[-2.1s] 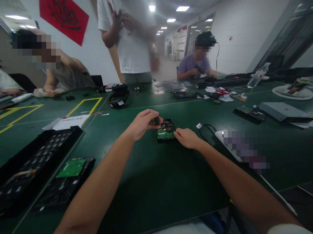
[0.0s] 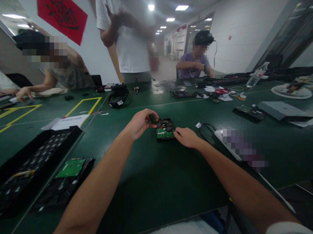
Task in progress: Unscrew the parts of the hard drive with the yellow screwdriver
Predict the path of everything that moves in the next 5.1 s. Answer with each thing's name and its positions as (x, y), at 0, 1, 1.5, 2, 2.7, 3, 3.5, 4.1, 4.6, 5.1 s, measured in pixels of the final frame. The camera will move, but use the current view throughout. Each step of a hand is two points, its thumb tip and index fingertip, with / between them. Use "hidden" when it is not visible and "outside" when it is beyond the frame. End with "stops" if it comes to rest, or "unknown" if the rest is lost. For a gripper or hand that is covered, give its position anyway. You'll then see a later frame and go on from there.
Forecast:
yellow and black screwdriver: (153, 119) (154, 121) (155, 121) (155, 121) (156, 121) (156, 121) (155, 121) (157, 122) (156, 121) (158, 122)

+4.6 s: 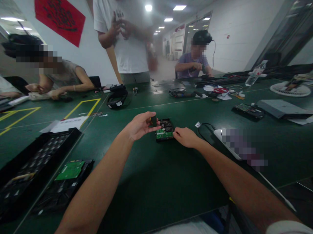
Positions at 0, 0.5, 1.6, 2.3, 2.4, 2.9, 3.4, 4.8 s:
yellow and black screwdriver: (154, 122) (157, 122) (151, 123) (147, 122) (147, 121) (153, 119) (146, 121) (149, 120)
left hand: (155, 114)/(155, 115) (156, 117)/(157, 118) (151, 117)/(149, 114) (148, 116)/(145, 113) (147, 115)/(145, 113) (154, 110)/(154, 114) (150, 116)/(151, 113) (156, 121)/(147, 109)

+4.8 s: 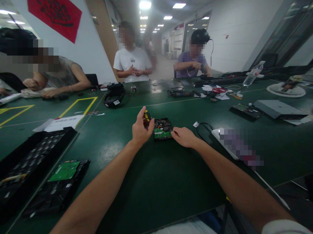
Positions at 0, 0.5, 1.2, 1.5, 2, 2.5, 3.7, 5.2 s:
yellow and black screwdriver: (147, 119) (147, 117) (166, 117) (189, 112) (149, 141) (146, 142) (176, 138) (178, 124)
hard drive with green circuit board: (162, 130) (163, 129) (165, 129) (165, 129) (165, 129) (165, 129) (165, 129) (155, 130)
left hand: (154, 121)/(144, 108) (152, 120)/(146, 111) (168, 124)/(163, 110) (169, 122)/(165, 106) (141, 93)/(140, 94) (167, 116)/(165, 120) (150, 118)/(157, 112) (149, 143)/(147, 132)
right hand: (171, 132)/(174, 135) (171, 132)/(174, 136) (164, 125)/(162, 112) (179, 111)/(180, 110) (128, 151)/(132, 142) (125, 144)/(128, 143) (164, 133)/(165, 133) (172, 119)/(174, 117)

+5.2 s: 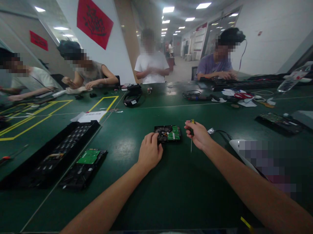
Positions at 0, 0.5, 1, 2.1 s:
yellow and black screwdriver: (192, 129) (194, 120) (191, 122) (187, 125)
left hand: (159, 144)/(159, 134) (171, 142)/(170, 126) (171, 145)/(170, 129) (173, 146)/(174, 134)
right hand: (185, 123)/(187, 121) (189, 124)/(196, 111) (187, 128)/(191, 115) (181, 130)/(188, 117)

